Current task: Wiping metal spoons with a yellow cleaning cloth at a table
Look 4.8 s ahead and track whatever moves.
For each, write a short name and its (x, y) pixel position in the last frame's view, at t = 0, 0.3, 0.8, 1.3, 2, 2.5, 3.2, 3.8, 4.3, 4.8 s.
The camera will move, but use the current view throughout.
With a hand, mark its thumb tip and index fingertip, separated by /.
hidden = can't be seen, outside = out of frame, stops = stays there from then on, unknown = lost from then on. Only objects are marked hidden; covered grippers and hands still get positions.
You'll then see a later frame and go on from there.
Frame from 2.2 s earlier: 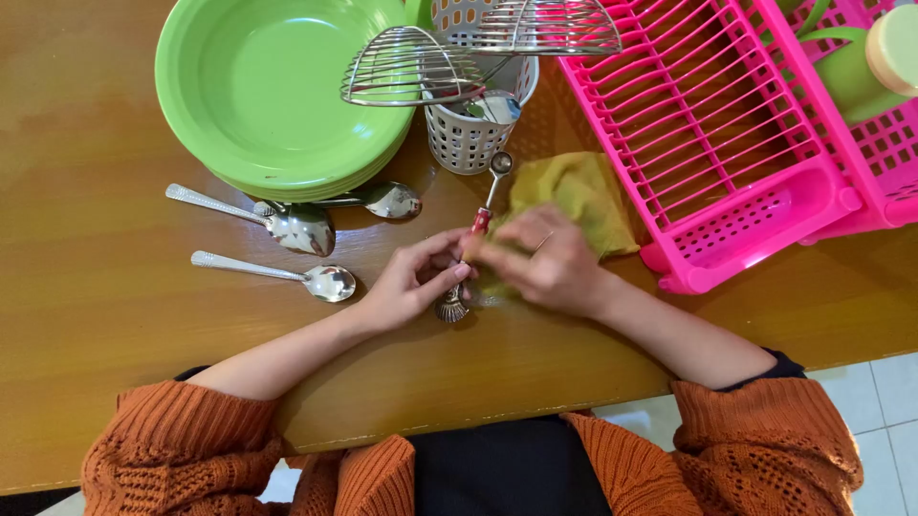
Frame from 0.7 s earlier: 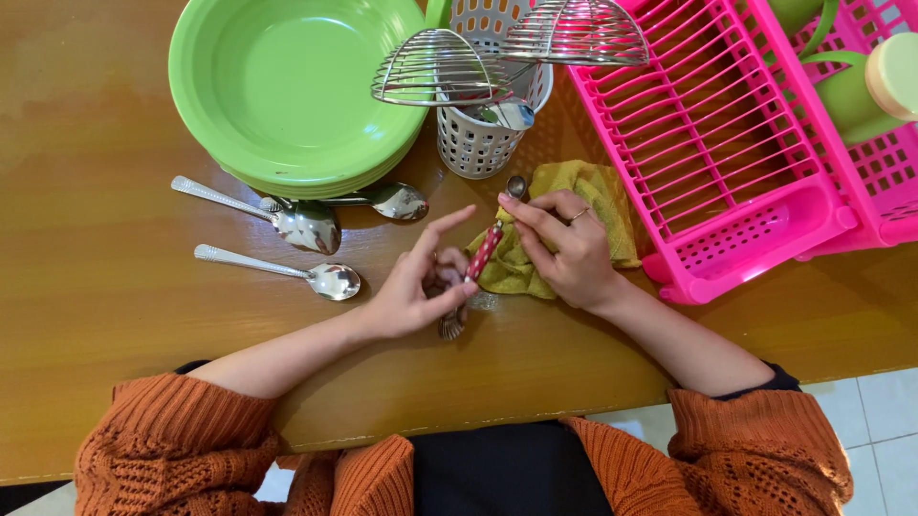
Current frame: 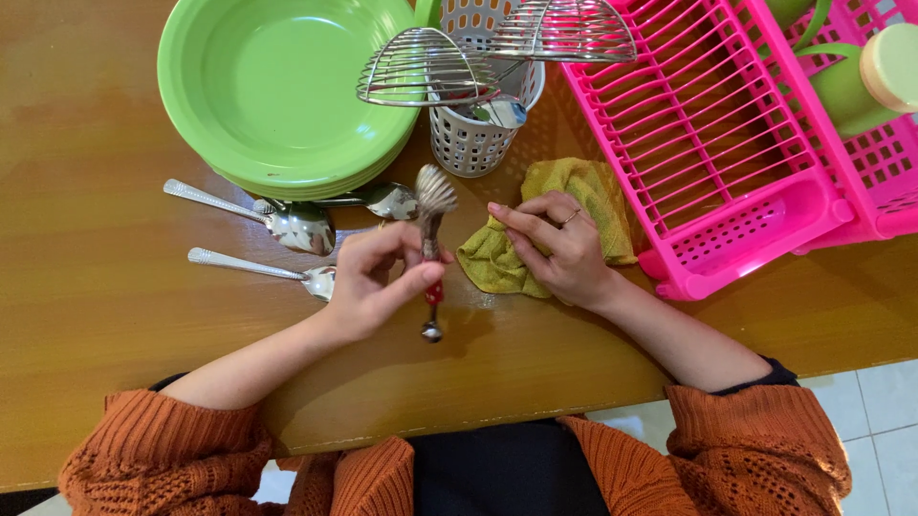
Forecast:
red-handled metal melon baller: (433, 265) (446, 276) (448, 284) (450, 287) (450, 289) (450, 289) (449, 289) (448, 285) stops
left hand: (445, 267)/(439, 262) (462, 267)/(453, 271) (470, 276)/(457, 280) (471, 278)/(457, 283) (472, 285)/(457, 285) (471, 280)/(457, 285) (470, 281)/(458, 284) (469, 275)/(456, 278) (466, 265)/(456, 274) (464, 268)/(454, 274)
right hand: (509, 225)/(494, 209) (518, 224)/(504, 202) (502, 240)/(486, 227) (507, 237)/(489, 209) (517, 217)/(497, 200) (507, 228)/(481, 221) (497, 254)/(475, 243) (514, 239)/(495, 231) (503, 227)/(482, 209) (495, 244)/(469, 231)

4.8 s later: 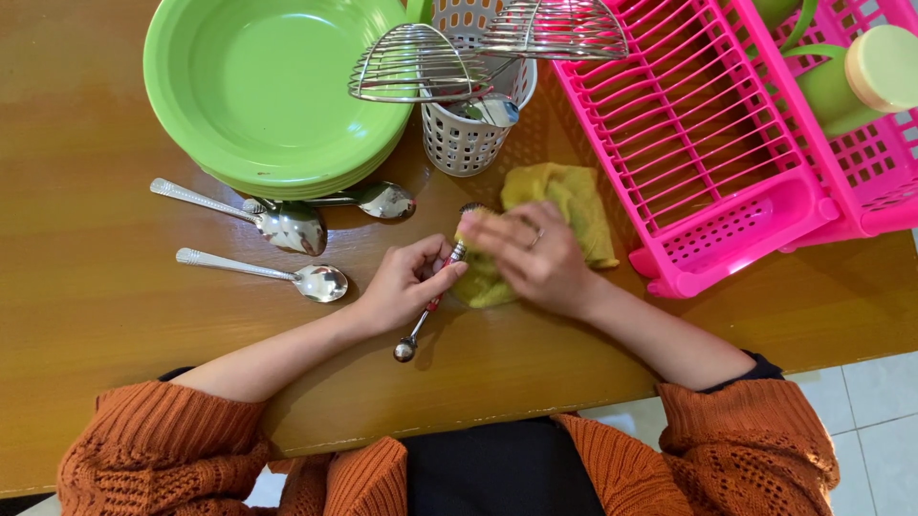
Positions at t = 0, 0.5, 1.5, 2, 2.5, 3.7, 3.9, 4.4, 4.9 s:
red-handled metal melon baller: (440, 282) (442, 283) (442, 282) (442, 283) (442, 283) (442, 284) (441, 286) (428, 240) (462, 276)
left hand: (460, 267)/(450, 273) (460, 267)/(450, 276) (461, 268)/(451, 275) (461, 266)/(449, 273) (461, 268)/(450, 275) (460, 272)/(448, 275) (460, 277)/(447, 279) (418, 222)/(455, 214) (470, 288)/(481, 288)
right hand: (490, 244)/(465, 230) (500, 235)/(469, 216) (499, 239)/(467, 225) (488, 256)/(456, 242) (497, 241)/(463, 225) (494, 255)/(458, 246) (507, 229)/(482, 206) (508, 222)/(485, 198) (495, 245)/(487, 216)

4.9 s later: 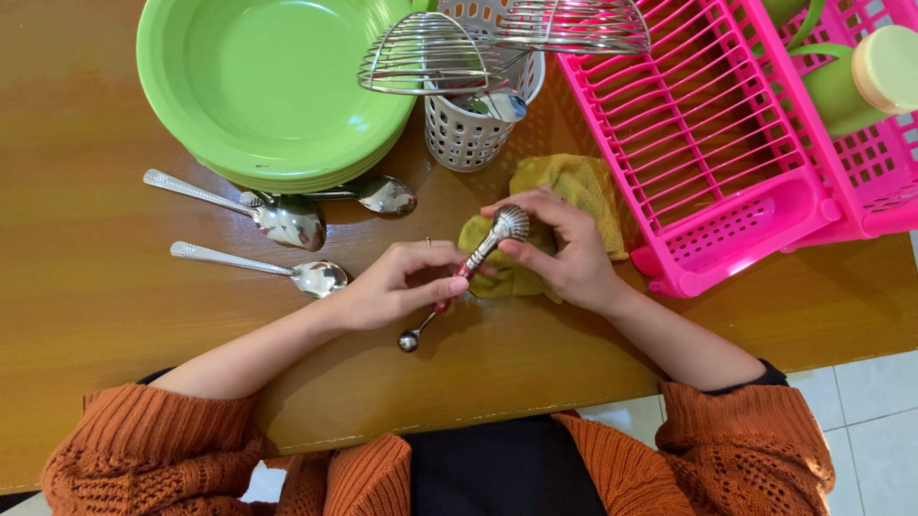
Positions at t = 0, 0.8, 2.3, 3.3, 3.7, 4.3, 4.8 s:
red-handled metal melon baller: (463, 275) (609, 121) (497, 105) stops
metal tablespoon: (363, 193) (363, 193) (382, 205) (400, 206) (400, 210) (447, 238) (442, 235)
left hand: (472, 288)/(483, 288) (444, 231)/(470, 230) (359, 207)/(363, 190) (371, 193)/(386, 182) (408, 207)/(421, 220) (442, 247)/(457, 254) (444, 247)/(454, 257)
right hand: (498, 244)/(490, 214) (665, 113)/(649, 123) (497, 280)/(465, 235) (488, 280)/(463, 237) (511, 246)/(487, 218) (508, 230)/(518, 213) (475, 248)/(455, 227)

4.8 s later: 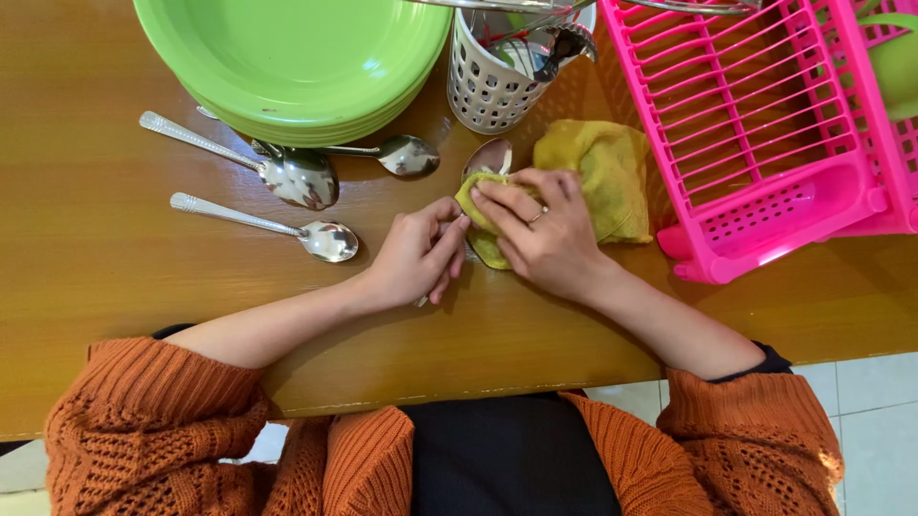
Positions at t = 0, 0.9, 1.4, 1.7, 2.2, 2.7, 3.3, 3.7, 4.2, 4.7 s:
yellow cleaning cloth: (567, 186) (563, 193) (566, 181) (574, 172) (557, 210) (557, 198) (562, 195) (556, 209) (566, 195) (567, 194)
metal tablespoon: (468, 209) (470, 211) (488, 233) (504, 219) (504, 197) (496, 184) (492, 198) (494, 203) (486, 218) (487, 214)
left hand: (467, 222)/(475, 234) (467, 228)/(480, 231) (485, 250)/(490, 266) (490, 273)/(476, 296) (487, 273)/(473, 291) (486, 261)/(472, 284) (468, 241)/(487, 241) (454, 220)/(465, 247) (465, 243)/(481, 235) (469, 237)/(486, 235)
right hand: (496, 225)/(478, 202) (510, 214)/(484, 193) (546, 180)/(520, 160) (576, 155)/(552, 134) (493, 244)/(466, 240) (505, 233)/(474, 223) (536, 213)/(521, 189) (564, 219)/(624, 224) (585, 182)/(618, 186) (581, 187)/(595, 167)

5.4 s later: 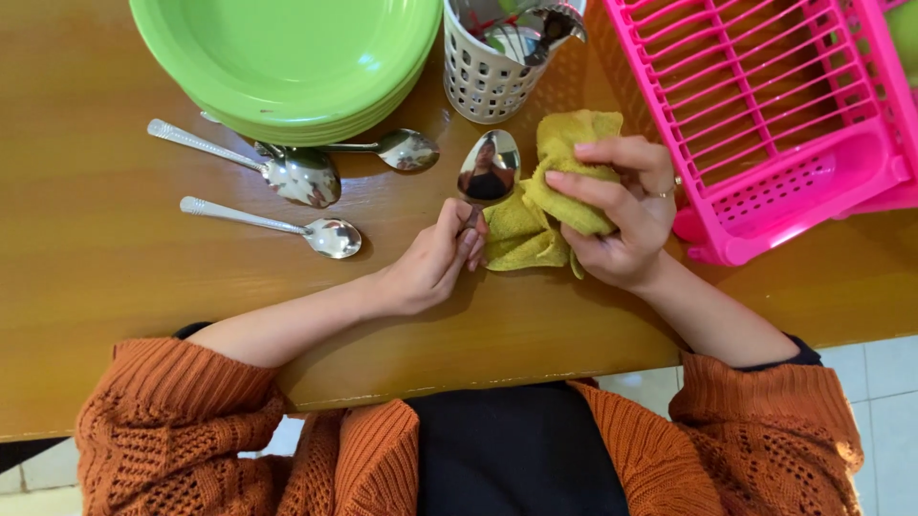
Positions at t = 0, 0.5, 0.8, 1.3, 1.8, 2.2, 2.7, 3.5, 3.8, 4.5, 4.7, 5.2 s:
yellow cleaning cloth: (559, 193) (546, 178) (555, 180) (545, 184) (550, 181) (553, 182) (554, 185) (558, 184) (557, 192) (563, 196) stops
metal tablespoon: (476, 208) (479, 213) (485, 182) (477, 205) (486, 198) (480, 196) (480, 198) (487, 203) stops
right hand: (558, 205)/(556, 177) (525, 193)/(522, 164) (485, 228)/(465, 206) (510, 197)/(483, 181) (519, 181)/(502, 149) (518, 182)/(494, 151) (516, 185)/(484, 163) (516, 200)/(501, 167) (537, 182)/(554, 138) (519, 206)/(503, 172) (510, 210)/(498, 176) (523, 192)/(510, 149)

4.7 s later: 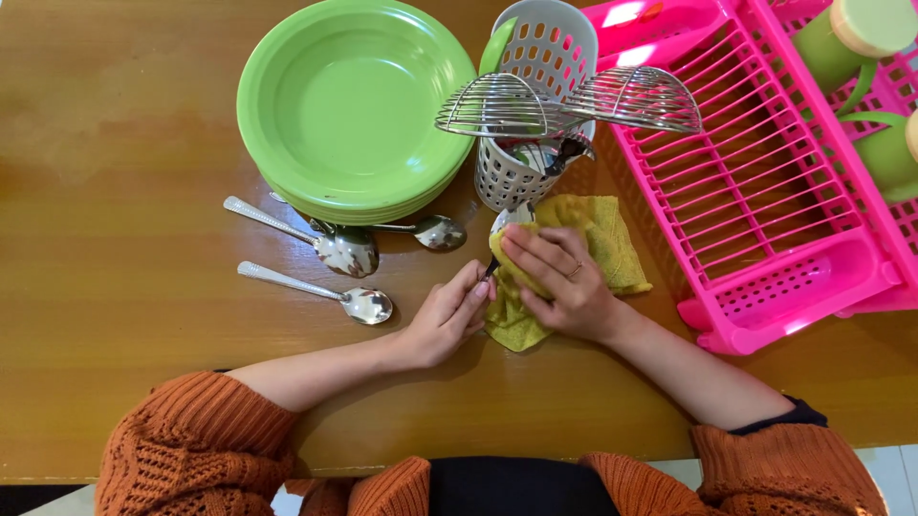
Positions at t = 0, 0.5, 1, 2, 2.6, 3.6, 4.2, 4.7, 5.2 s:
metal tablespoon: (493, 264) (498, 267) (497, 263) (492, 263) (500, 250) (491, 268) (486, 283) stops
left hand: (482, 285)/(498, 302) (486, 288)/(501, 303) (483, 286)/(498, 302) (480, 285)/(495, 302) (479, 282)/(495, 299) (480, 289)/(491, 304) (480, 292)/(460, 332) stops
right hand: (516, 275)/(505, 246) (528, 260)/(516, 225) (522, 259)/(505, 227) (515, 272)/(501, 238) (507, 290)/(485, 270) (515, 261)/(509, 226) (522, 272)/(504, 255) (521, 281)/(506, 256) (513, 284)/(497, 272)

